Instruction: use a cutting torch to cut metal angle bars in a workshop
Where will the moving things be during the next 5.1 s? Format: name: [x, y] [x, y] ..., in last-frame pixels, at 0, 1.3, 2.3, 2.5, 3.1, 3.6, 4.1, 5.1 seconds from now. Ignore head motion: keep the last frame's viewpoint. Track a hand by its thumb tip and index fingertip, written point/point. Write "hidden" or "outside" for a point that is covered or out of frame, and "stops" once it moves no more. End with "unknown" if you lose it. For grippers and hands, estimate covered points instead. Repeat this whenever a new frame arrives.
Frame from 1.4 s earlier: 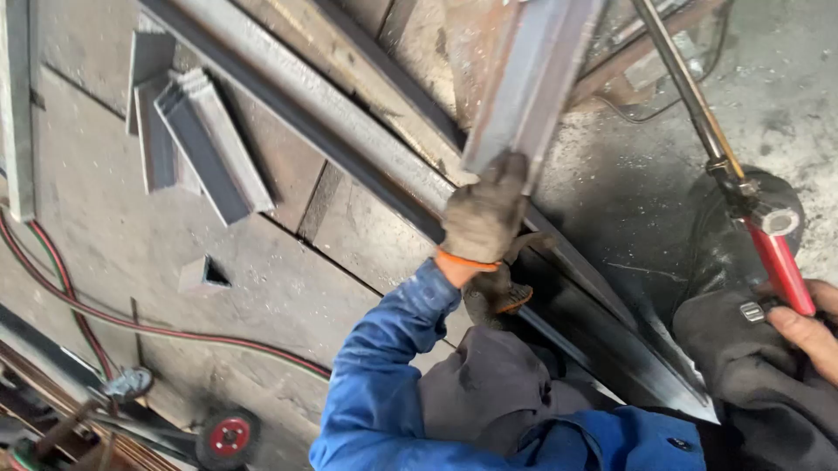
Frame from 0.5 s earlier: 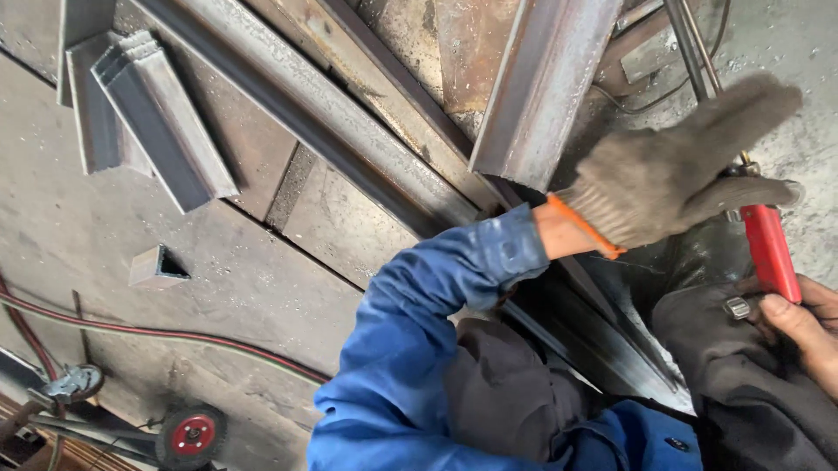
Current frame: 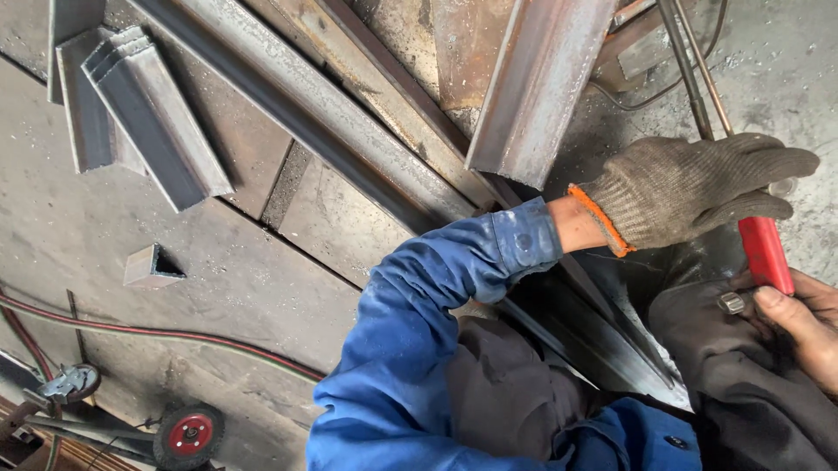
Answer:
cutting torch with red handle: [717, 150] [714, 148] [734, 140] [789, 158] [743, 202] [666, 191] [609, 200] [597, 210]
short grey steel angle bar: [543, 72] [543, 72] [543, 72] [552, 67] [513, 73] [433, 123] [417, 139] [417, 139]
left hand: [772, 219]/[810, 156] [773, 218]/[794, 159] [770, 220]/[812, 184] [564, 76]/[516, 42] [473, 111]/[451, 116] [411, 144]/[367, 118] [627, 298]/[630, 212] [637, 278]/[634, 226]
right hand: [763, 296]/[743, 293] [759, 294]/[737, 288] [763, 300]/[742, 285] [785, 309]/[772, 302] [756, 326]/[752, 327] [725, 291]/[729, 281] [695, 299]/[705, 279] [681, 318]/[684, 281]

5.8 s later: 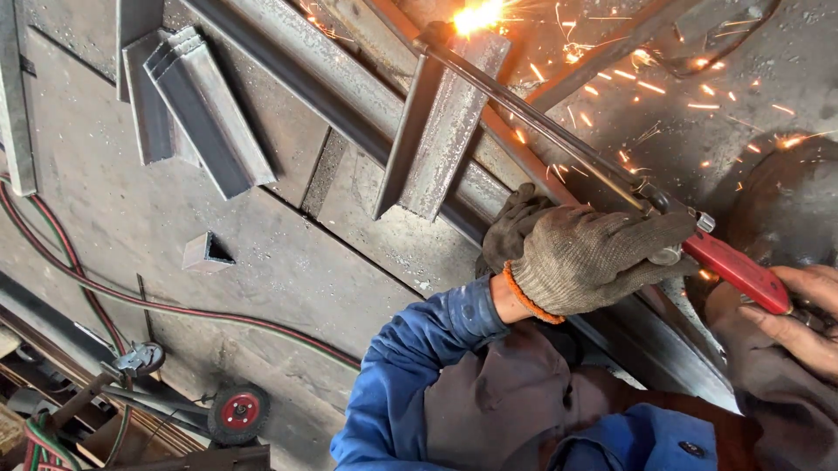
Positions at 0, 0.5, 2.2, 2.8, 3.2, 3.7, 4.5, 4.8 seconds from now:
cutting torch with red handle: [648, 199] [648, 200] [658, 207] [659, 209] [660, 209] [671, 208] [666, 206] [664, 206]
left hand: [676, 281]/[677, 221] [681, 280]/[683, 225] [677, 281]/[687, 231] [675, 289]/[687, 233] [674, 293]/[684, 240] [676, 286]/[688, 246] [677, 294]/[686, 247] [671, 289]/[683, 241]
right hand: [752, 312]/[758, 273] [747, 314]/[762, 277] [777, 334]/[778, 309] [764, 327]/[768, 298] [765, 341]/[765, 312] [816, 328]/[811, 332] [770, 329]/[779, 318] [773, 326]/[780, 306]

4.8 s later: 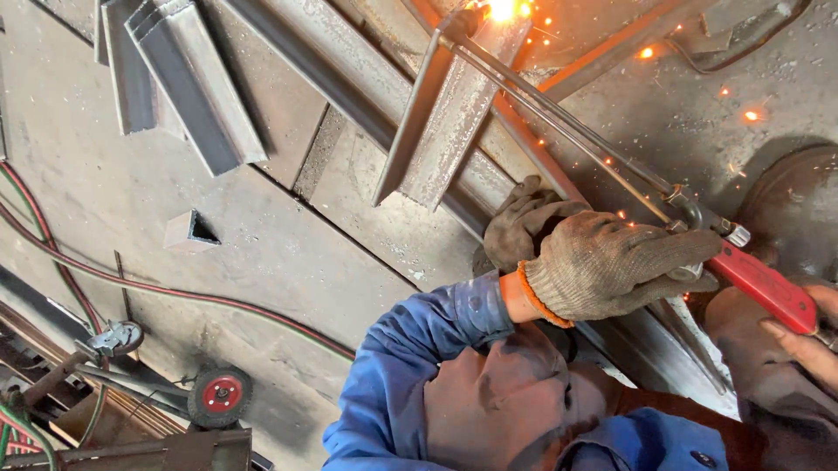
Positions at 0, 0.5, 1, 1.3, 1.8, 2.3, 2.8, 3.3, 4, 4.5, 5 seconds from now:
left hand: [688, 292]/[705, 245] [698, 291]/[714, 238] [692, 289]/[727, 233] [692, 291]/[725, 237] [699, 292]/[719, 240] [694, 292]/[721, 225] [701, 294]/[713, 233] [696, 296]/[713, 235] [695, 290]/[712, 236] [695, 295]/[710, 240] [690, 293]/[709, 244]

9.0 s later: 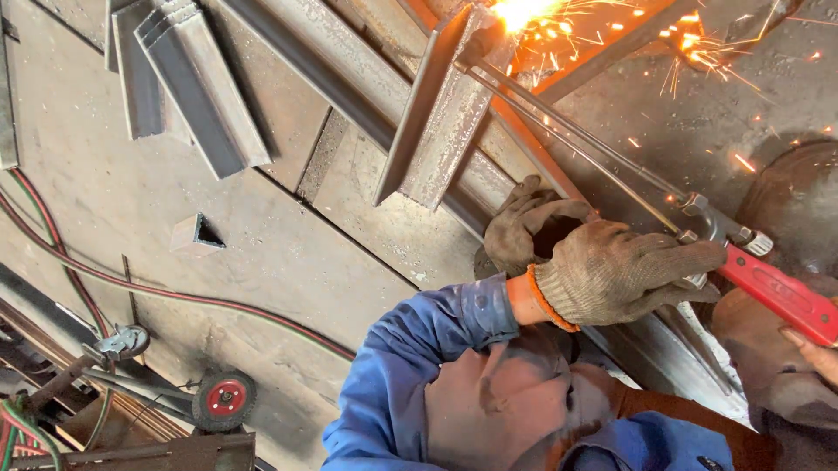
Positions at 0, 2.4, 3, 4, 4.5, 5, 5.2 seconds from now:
cutting torch with red handle: [691, 217] [702, 215] [702, 215] [698, 211] [698, 215] [656, 229] [669, 204]
left hand: [693, 300]/[716, 251] [702, 300]/[730, 248] [707, 303]/[723, 251] [703, 301]/[725, 247] [704, 299]/[722, 249] [692, 307]/[714, 263] [714, 301]/[744, 257]

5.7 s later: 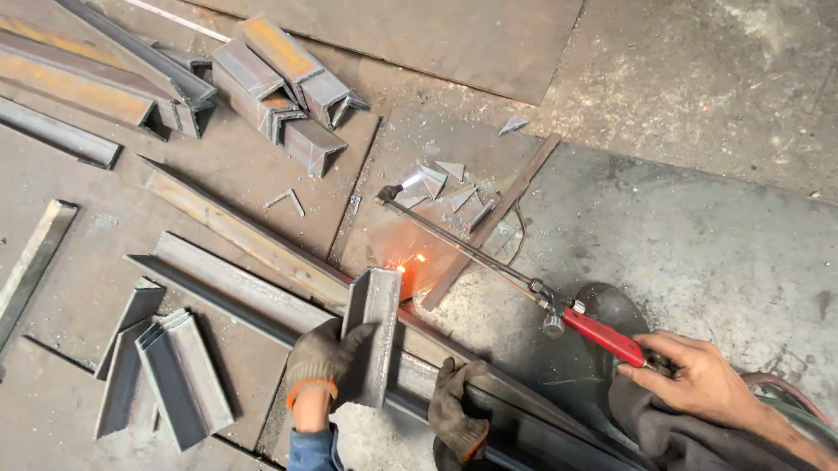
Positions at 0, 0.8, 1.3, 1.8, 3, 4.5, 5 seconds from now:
cutting torch with red handle: [537, 290] [627, 257] [646, 254] [722, 307] [635, 256] [687, 295] [714, 309]
short grey steel angle bar: [369, 335] [304, 345] [214, 385] stops
short grey steel angle bar: [313, 144] hidden hidden hidden [466, 261] [481, 360] [471, 307]
left hand: [325, 359]/[317, 347] [308, 359]/[313, 356] [249, 282]/[262, 274] [343, 156]/[331, 151] [470, 267]/[453, 254] [414, 307]/[412, 285] [426, 315]/[412, 273]
right hand: [623, 378]/[629, 347] [683, 360]/[689, 359] [701, 363]/[705, 353] [731, 439]/[746, 424] [679, 367]/[687, 352] [730, 418]/[733, 405] [757, 453]/[742, 446]

